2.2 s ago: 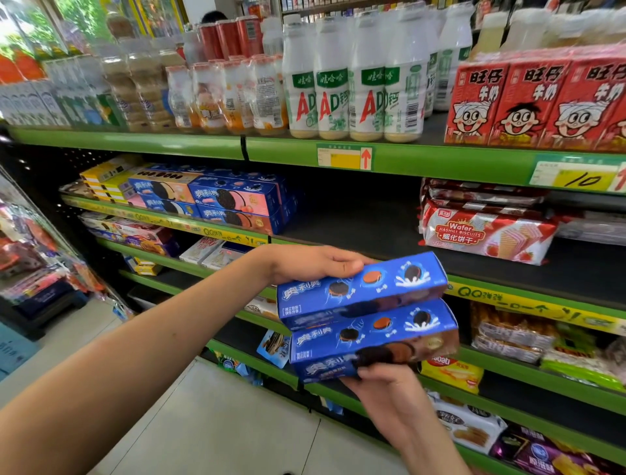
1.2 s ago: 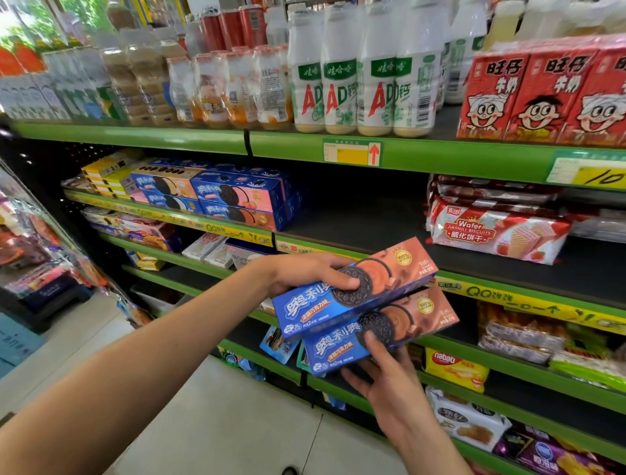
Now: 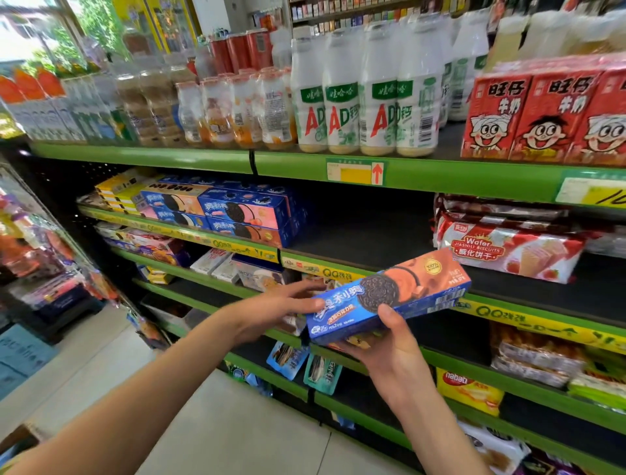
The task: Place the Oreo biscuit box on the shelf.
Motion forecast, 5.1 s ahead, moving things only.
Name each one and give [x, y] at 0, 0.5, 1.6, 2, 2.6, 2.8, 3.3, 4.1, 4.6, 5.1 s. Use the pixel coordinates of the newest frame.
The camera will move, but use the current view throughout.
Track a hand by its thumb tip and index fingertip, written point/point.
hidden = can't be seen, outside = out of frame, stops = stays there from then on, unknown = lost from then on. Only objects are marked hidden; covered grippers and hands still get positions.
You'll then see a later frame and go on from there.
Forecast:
blue and brown Oreo box: [387, 294] [337, 243] [366, 219] [358, 217] hidden hidden hidden hidden hidden hidden
blue and brown Oreo box: [393, 317] [346, 266] [367, 247] [363, 242] [345, 194] [324, 185] [289, 180] [281, 178] [276, 176] [275, 177]
left hand: [328, 302]/[331, 287] [287, 281]/[288, 246] [332, 241]/[333, 211] [308, 233]/[315, 219] [270, 190]/[270, 181] [274, 191]/[274, 191] [272, 191]/[271, 194] [270, 190]/[273, 193] [268, 190]/[273, 189] [268, 192]/[270, 198]
right hand: [369, 309]/[365, 291] [408, 270]/[417, 239] [393, 265]/[400, 217] [376, 260]/[376, 209] [351, 208]/[358, 192] [336, 201]/[339, 200] [300, 193]/[300, 170] [309, 164]/[299, 169] [309, 163]/[296, 169] [307, 174]/[303, 180]

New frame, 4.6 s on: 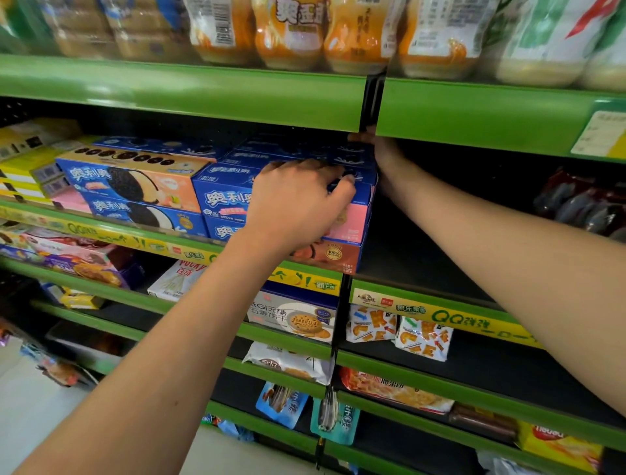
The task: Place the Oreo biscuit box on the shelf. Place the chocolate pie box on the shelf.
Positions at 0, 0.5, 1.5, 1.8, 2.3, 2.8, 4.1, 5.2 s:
left hand: [343, 171]/[336, 171] [341, 174]/[331, 186] outside unknown
right hand: [368, 135]/[352, 142] [370, 150]/[351, 161] outside outside outside outside outside outside

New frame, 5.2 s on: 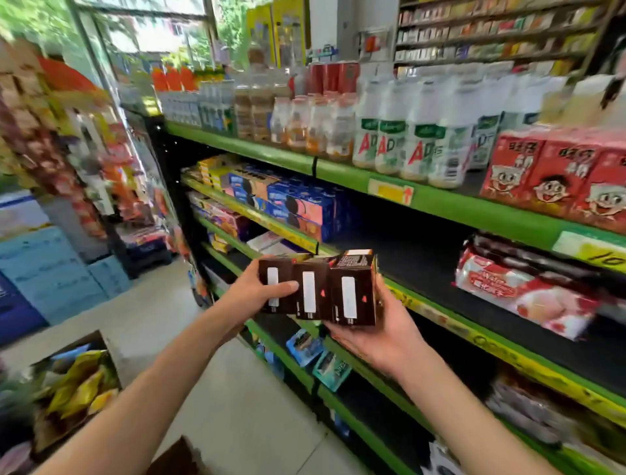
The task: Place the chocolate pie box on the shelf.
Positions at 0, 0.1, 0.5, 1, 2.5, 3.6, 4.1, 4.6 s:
dark brown chocolate pie box: [278, 286] [297, 267] [349, 214] [374, 227] [377, 229] [365, 237] [359, 236] [357, 234]
dark brown chocolate pie box: [313, 288] [331, 273] [377, 226] [394, 238] [392, 240] [389, 239] [388, 238] [403, 235]
dark brown chocolate pie box: [353, 290] [371, 276] [400, 231] [408, 239] [381, 213] [343, 192] stops
left hand: [298, 287]/[284, 264] [318, 270]/[306, 249] [356, 222]/[350, 206] [381, 207]/[377, 206] [373, 217]/[378, 211] [347, 241]/[355, 228] [342, 239]/[349, 219] [348, 224]/[366, 209]
right hand: [370, 274]/[341, 282] [390, 264]/[360, 271] [419, 238]/[402, 235] [427, 266]/[452, 240] [391, 245]/[414, 216] [370, 250]/[379, 209] [380, 249]/[389, 210] [396, 234]/[400, 202]

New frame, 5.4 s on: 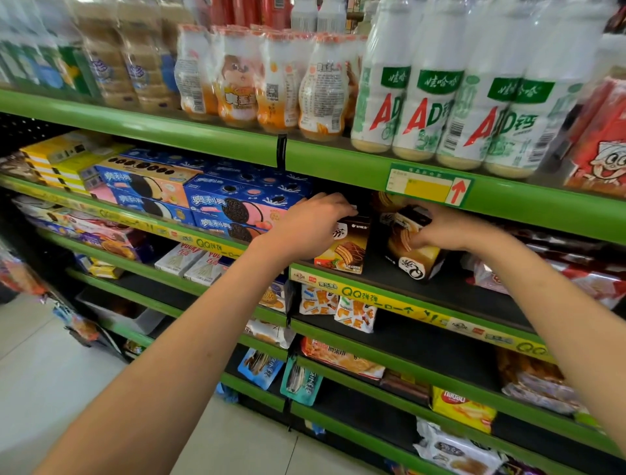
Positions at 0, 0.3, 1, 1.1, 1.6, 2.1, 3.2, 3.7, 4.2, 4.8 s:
dark brown chocolate pie box: [345, 245] [341, 243] [330, 242] [313, 223] [326, 242] stops
dark brown chocolate pie box: [414, 250] [405, 242] [383, 255] [382, 259] [379, 256] stops
dark brown chocolate pie box: [391, 203] [391, 203] [391, 203] [391, 203] [394, 203] [410, 210] [450, 264] [440, 267] stops
left hand: [329, 222]/[355, 205] [328, 222]/[353, 204] [351, 233]/[368, 205] [371, 246]/[384, 213] [363, 242]/[379, 218] [362, 243]/[378, 216] [353, 229]/[372, 209] [284, 216]/[312, 203] [285, 226]/[314, 220] [378, 249]/[395, 204]
right hand: [405, 242]/[406, 215] [419, 241]/[446, 231] [383, 286]/[390, 247] [392, 288]/[392, 244] [382, 210]/[388, 198] [413, 227]/[413, 215] [440, 285]/[455, 250] [442, 291]/[458, 250] [442, 292]/[459, 252] [447, 293]/[468, 249]

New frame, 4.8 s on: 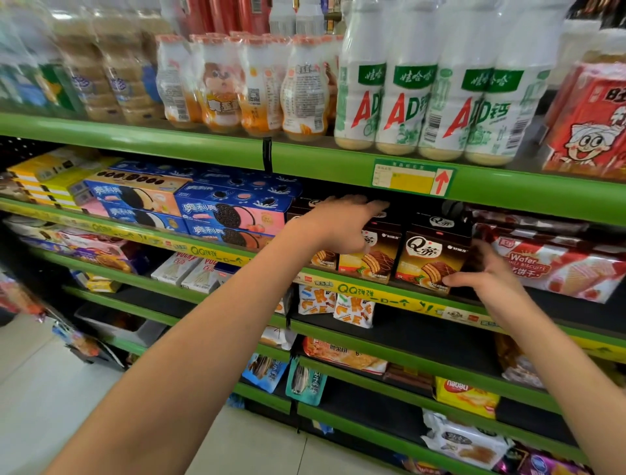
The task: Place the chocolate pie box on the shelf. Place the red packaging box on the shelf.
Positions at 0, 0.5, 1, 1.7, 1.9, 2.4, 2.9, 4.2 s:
dark brown chocolate pie box: [370, 249] [353, 227] [339, 207] [339, 215] stops
dark brown chocolate pie box: [431, 258] [430, 251] [384, 210] [355, 199] [356, 194] [349, 191] [345, 191] hidden
right hand: [440, 282]/[458, 239] [437, 271]/[457, 237] [392, 208]/[399, 203] [358, 217]/[346, 204] [353, 180]/[341, 181] [342, 177]/[324, 183] [348, 178]/[328, 181] outside

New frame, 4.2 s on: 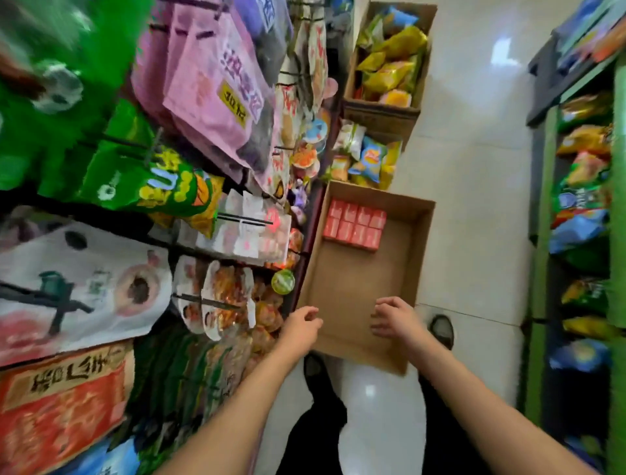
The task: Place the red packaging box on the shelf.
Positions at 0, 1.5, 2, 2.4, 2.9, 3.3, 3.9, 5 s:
red Orion pie box: [373, 239] [393, 247] [411, 223] [575, 250] hidden hidden hidden hidden
red Orion pie box: [359, 235] [381, 250] [396, 225] [551, 237] hidden hidden hidden hidden
red Orion pie box: [345, 232] [368, 253] [378, 228] [526, 224] hidden hidden hidden hidden
red Orion pie box: [332, 228] [356, 256] [358, 231] [484, 203] hidden hidden hidden hidden
left hand: [321, 320]/[319, 311] [343, 254]/[358, 257] [344, 228]/[340, 225] [453, 181]/[475, 190] unknown
right hand: [377, 310]/[376, 307] [392, 239]/[396, 248] [413, 211]/[412, 228] [573, 222]/[542, 239] unknown

